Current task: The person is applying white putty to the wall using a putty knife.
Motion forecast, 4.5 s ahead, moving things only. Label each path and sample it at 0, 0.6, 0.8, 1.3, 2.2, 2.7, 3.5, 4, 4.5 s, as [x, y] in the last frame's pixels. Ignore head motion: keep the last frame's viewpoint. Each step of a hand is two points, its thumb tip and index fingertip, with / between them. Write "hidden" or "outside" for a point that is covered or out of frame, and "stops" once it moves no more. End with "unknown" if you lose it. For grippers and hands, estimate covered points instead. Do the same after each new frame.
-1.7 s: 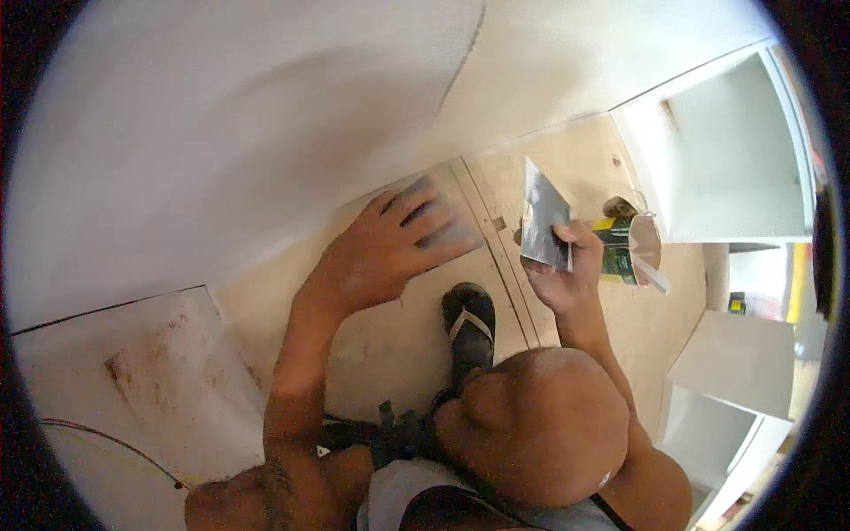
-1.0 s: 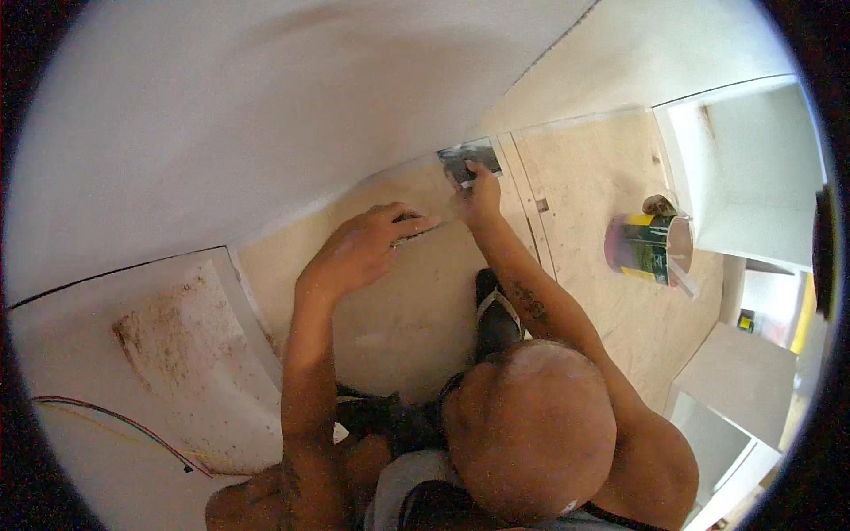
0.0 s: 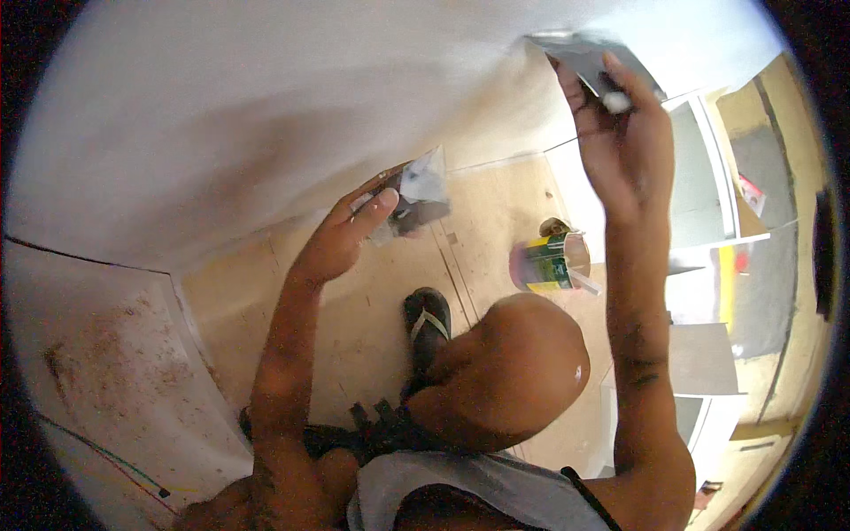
putty-smeared metal scraper blade: [409, 196] [461, 250] [421, 230] [467, 217] [547, 281] [498, 281] [463, 293] [408, 292] [454, 326]
flat steel putty knife blade: [595, 66] [636, 94] [503, 94] [516, 250] [612, 323] [524, 231] [635, 335] [519, 368] [524, 342]
open putty can with stirring stick: [551, 263] [551, 263] [551, 263] [551, 263] [576, 260] [515, 261] [472, 260] [464, 255] [464, 255]
left hand: [398, 200]/[411, 181] [424, 215]/[427, 207] [393, 194]/[404, 195] [453, 195]/[461, 193] [547, 260]/[549, 265] [486, 269]/[490, 272] [455, 264]/[445, 267] [380, 335]/[360, 298] [459, 347]/[483, 277]
right hand: [610, 60]/[592, 48] [625, 113]/[638, 86] [482, 111]/[489, 80] [513, 261]/[537, 246] [608, 317]/[605, 306] [506, 246]/[489, 246] [632, 343]/[627, 338] [528, 391]/[509, 359] [532, 359]/[520, 331]

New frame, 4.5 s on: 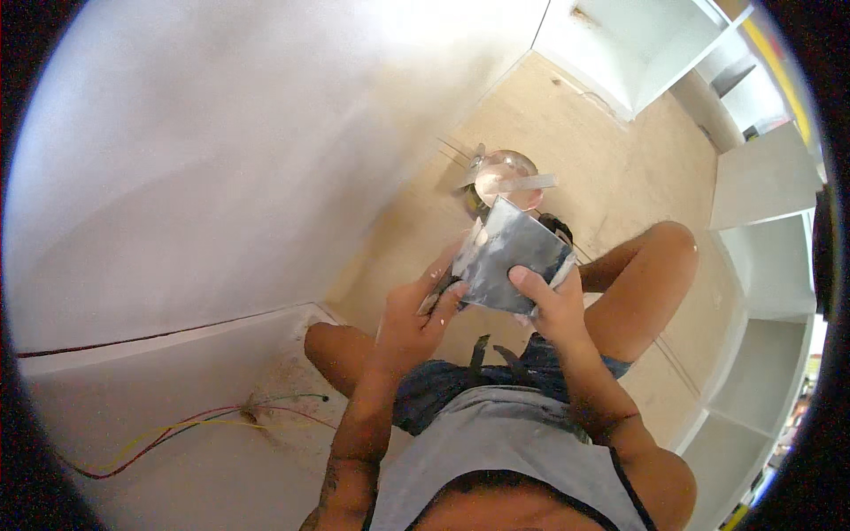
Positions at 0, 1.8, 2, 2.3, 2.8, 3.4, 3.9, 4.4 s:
putty-smeared metal scraper blade: [446, 276] [447, 289] [453, 290] [436, 283] [364, 319] [328, 320] [423, 304] [453, 316]
flat steel putty knife blade: [513, 259] [499, 222] [524, 283] [552, 248] [395, 371] [433, 312] [483, 298] [542, 250]
left hand: [457, 286]/[450, 240] [425, 283]/[428, 260] [433, 288]/[438, 269] [424, 289]/[425, 270] [356, 316]/[372, 302] [327, 328]/[330, 316] [441, 327]/[417, 314] [446, 325]/[449, 310]
right hand: [518, 270]/[512, 250] [492, 253]/[487, 225] [500, 278]/[491, 264] [561, 250]/[538, 239] [410, 328]/[406, 301] [447, 312]/[438, 296] [489, 291]/[477, 282] [540, 270]/[528, 250]

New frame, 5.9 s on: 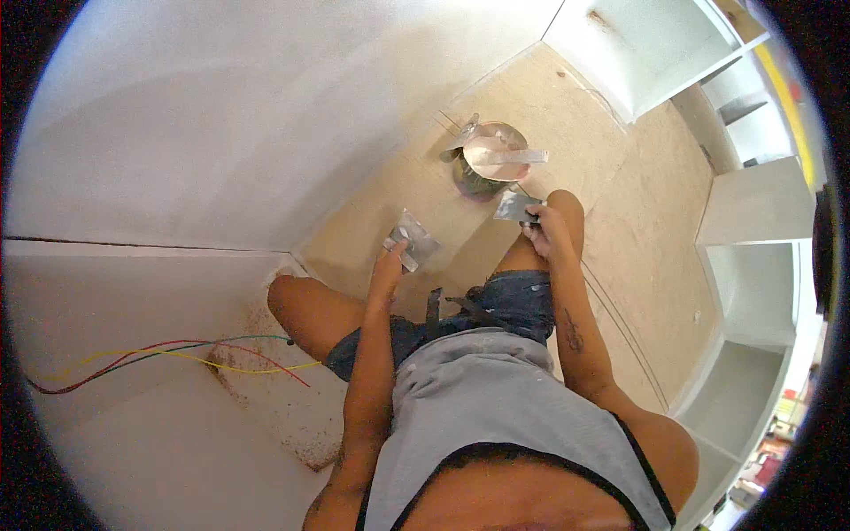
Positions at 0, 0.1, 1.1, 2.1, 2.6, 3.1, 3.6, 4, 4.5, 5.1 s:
flat steel putty knife blade: [519, 206] [529, 205] [497, 125] [507, 149] [524, 144] [531, 128] [544, 137] [533, 126] [513, 168] [482, 183]
right hand: [531, 205]/[528, 209] [542, 204]/[539, 207] [506, 114]/[505, 131] [513, 143]/[517, 151] [537, 143]/[530, 150] [530, 130]/[537, 139] [556, 143]/[546, 150] [539, 137]/[543, 129] [522, 154]/[527, 163] [486, 180]/[491, 182]

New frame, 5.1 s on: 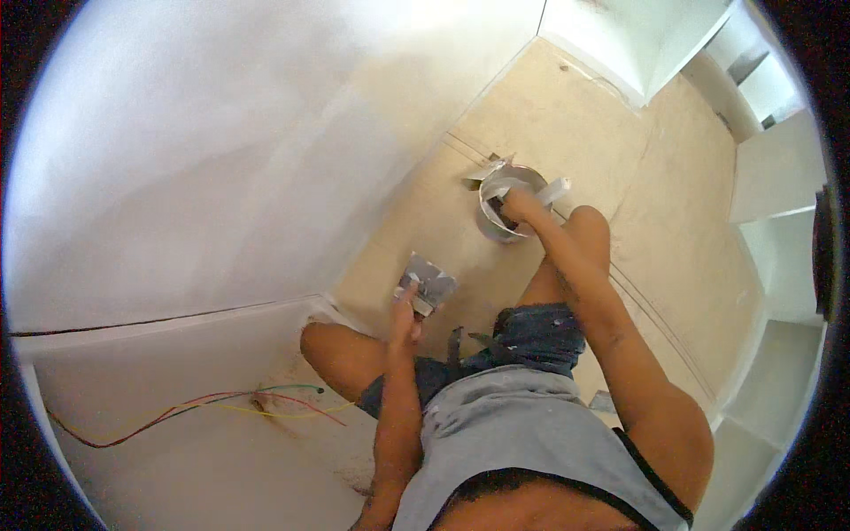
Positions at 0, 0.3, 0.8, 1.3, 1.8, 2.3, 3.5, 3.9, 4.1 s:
putty-smeared metal scraper blade: [425, 283] [458, 255] [494, 208] [502, 210] [533, 200] [496, 207] [430, 246] [401, 274] [365, 295]
flat steel putty knife blade: [501, 208] [530, 202] [586, 190] [628, 158] [580, 190] hidden [500, 186] [458, 292] [436, 267]
left hand: [417, 279]/[421, 276] [442, 249]/[450, 242] [473, 193]/[485, 195] [479, 194]/[491, 193] [500, 176]/[522, 176] [463, 188]/[479, 182] [414, 278]/[406, 264] [394, 303]/[390, 274] [367, 325]/[382, 292]
right hand: [504, 204]/[510, 205] [546, 214]/[552, 212] [595, 204]/[596, 194] [632, 187]/[629, 182] [581, 217]/[576, 204] [547, 215]/[544, 185] [514, 196]/[506, 190] [457, 258]/[441, 257] [455, 259]/[437, 253]

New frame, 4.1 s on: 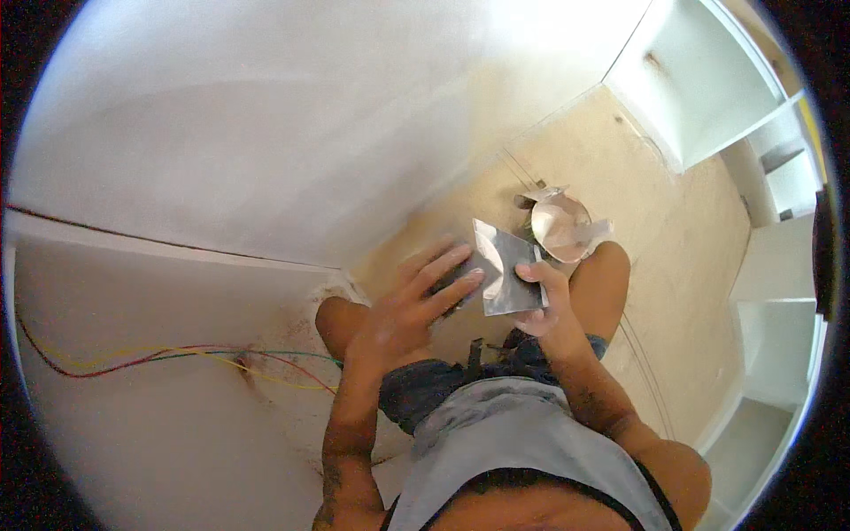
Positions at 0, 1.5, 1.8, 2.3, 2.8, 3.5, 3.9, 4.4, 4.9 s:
putty-smeared metal scraper blade: [452, 276] [401, 303] [399, 297] [402, 299] [394, 304] [395, 295] [394, 283] [405, 208] [420, 227]
flat steel putty knife blade: [507, 268] [478, 175] [484, 121] [481, 108] [467, 197] [467, 157] [439, 95] [427, 207] [448, 217]
left hand: [438, 305]/[477, 276] [400, 312]/[406, 291] [397, 305]/[404, 289] [397, 309]/[404, 289] [395, 313]/[400, 292] [393, 307]/[398, 283] [391, 293]/[399, 278] [383, 208]/[395, 191] [409, 258]/[424, 233]
right hand: [528, 264]/[509, 256] [475, 173]/[479, 179] [478, 121]/[482, 127] [482, 110]/[485, 113] [470, 198]/[470, 199] [467, 151]/[465, 155] [428, 89]/[438, 99] [431, 226]/[404, 195] [447, 251]/[445, 228]

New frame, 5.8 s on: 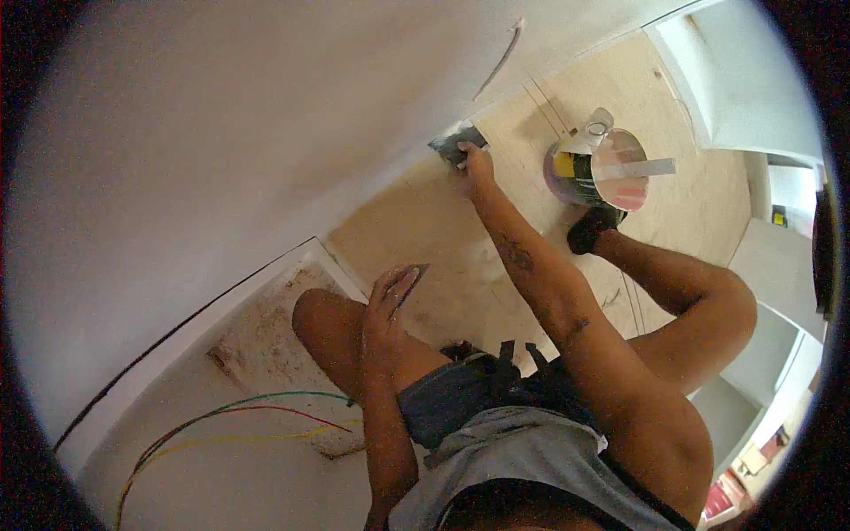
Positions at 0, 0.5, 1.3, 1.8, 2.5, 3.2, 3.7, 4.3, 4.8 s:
putty-smeared metal scraper blade: [408, 287] [388, 294] [385, 292] [382, 291] [372, 302] [423, 306] [407, 294] [394, 283] [383, 296]
flat steel putty knife blade: [458, 143] [519, 81] [466, 152] [453, 145] [557, 46] [480, 228] [490, 257] [435, 161] [442, 148]
left hand: [400, 308]/[416, 273] [380, 319]/[395, 280] [385, 310]/[393, 276] [382, 305]/[385, 273] [374, 314]/[377, 285] [349, 299]/[386, 249] [408, 333]/[430, 320] [392, 303]/[400, 274] [375, 307]/[388, 279]
right hand: [459, 142]/[458, 140] [512, 74]/[520, 62] [475, 149]/[470, 144] [452, 140]/[450, 139] [532, 25]/[523, 23] [504, 262]/[465, 220] [510, 253]/[485, 237] [436, 163]/[434, 162] [440, 146]/[443, 139]

